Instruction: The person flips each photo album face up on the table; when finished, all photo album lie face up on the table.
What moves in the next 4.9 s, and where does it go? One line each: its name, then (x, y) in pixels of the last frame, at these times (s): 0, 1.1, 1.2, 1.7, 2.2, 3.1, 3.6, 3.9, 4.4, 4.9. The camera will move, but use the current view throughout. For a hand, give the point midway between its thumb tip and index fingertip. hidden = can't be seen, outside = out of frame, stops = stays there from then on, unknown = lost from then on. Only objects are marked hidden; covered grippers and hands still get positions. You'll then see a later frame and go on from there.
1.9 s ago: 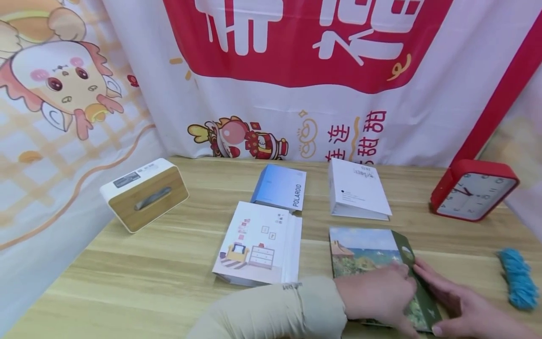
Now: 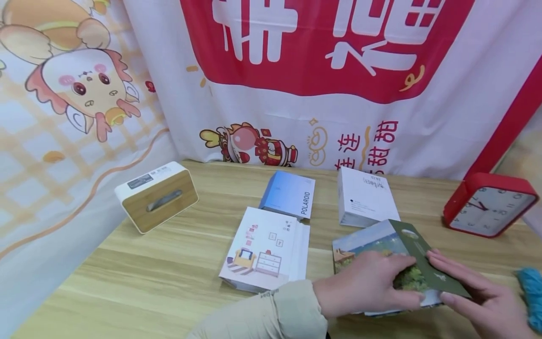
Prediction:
green photo album with landscape painting cover: (391, 265) (382, 255) (380, 255) (375, 253) (373, 252) (351, 251) (343, 252) (348, 255) (366, 263) (367, 264)
left hand: (415, 282) (375, 263) (372, 265) (360, 262) (362, 274) (364, 273) (350, 269) (341, 264) (343, 274) (345, 287)
right hand: (427, 267) (391, 265) (386, 269) (373, 272) (371, 270) (356, 270) (351, 279) (358, 281) (379, 285) (376, 293)

